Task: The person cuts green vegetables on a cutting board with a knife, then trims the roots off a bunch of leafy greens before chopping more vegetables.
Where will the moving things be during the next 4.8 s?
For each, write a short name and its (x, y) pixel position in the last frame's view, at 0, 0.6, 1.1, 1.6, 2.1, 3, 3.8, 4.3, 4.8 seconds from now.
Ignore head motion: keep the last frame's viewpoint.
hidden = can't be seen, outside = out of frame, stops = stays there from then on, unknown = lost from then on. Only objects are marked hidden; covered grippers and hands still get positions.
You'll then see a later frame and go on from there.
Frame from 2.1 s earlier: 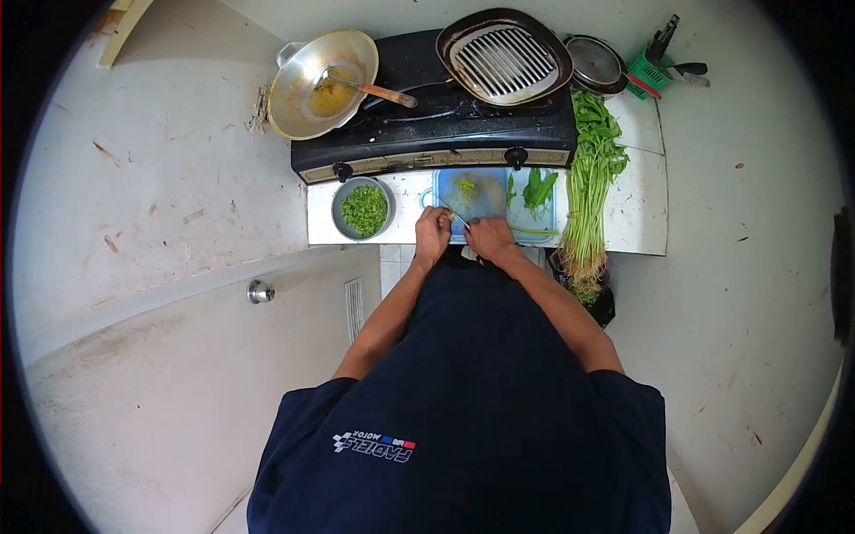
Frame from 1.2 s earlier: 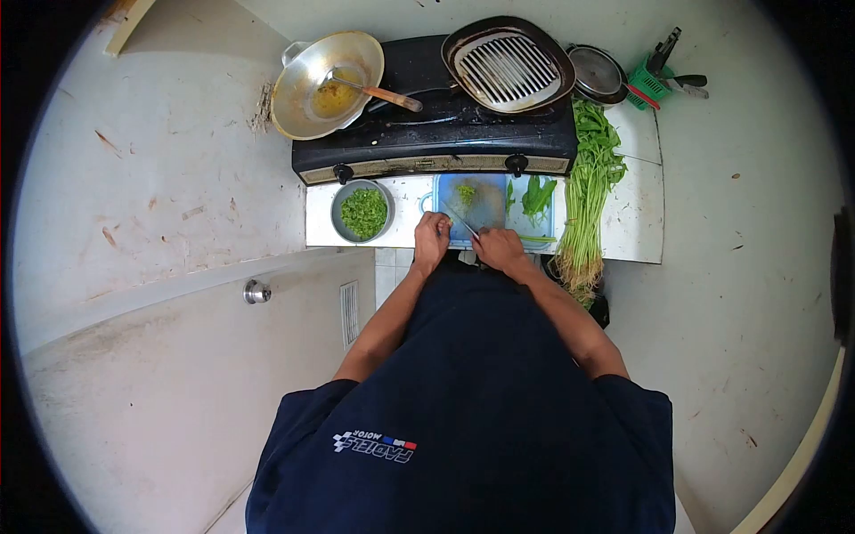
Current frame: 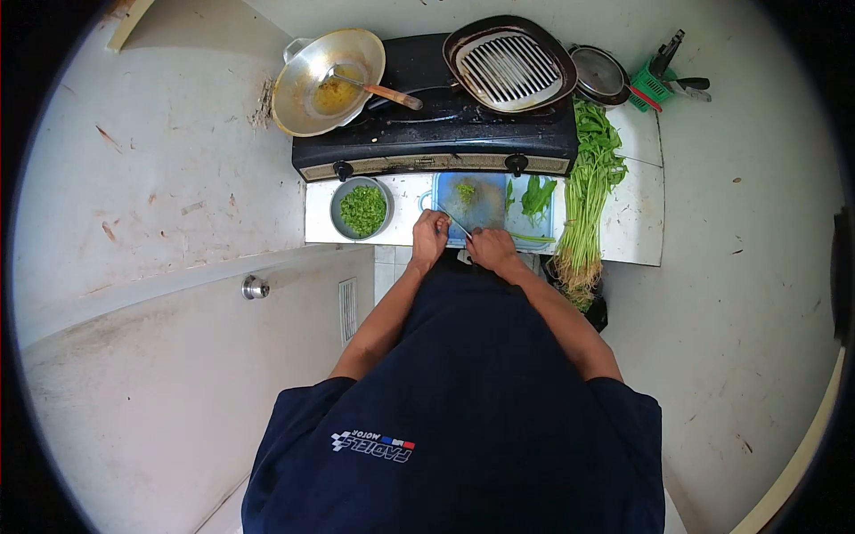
small kitchen knife: (465, 231) (467, 233) (467, 234) (466, 233) (464, 231) (462, 233) (465, 233) (473, 213) (469, 231)

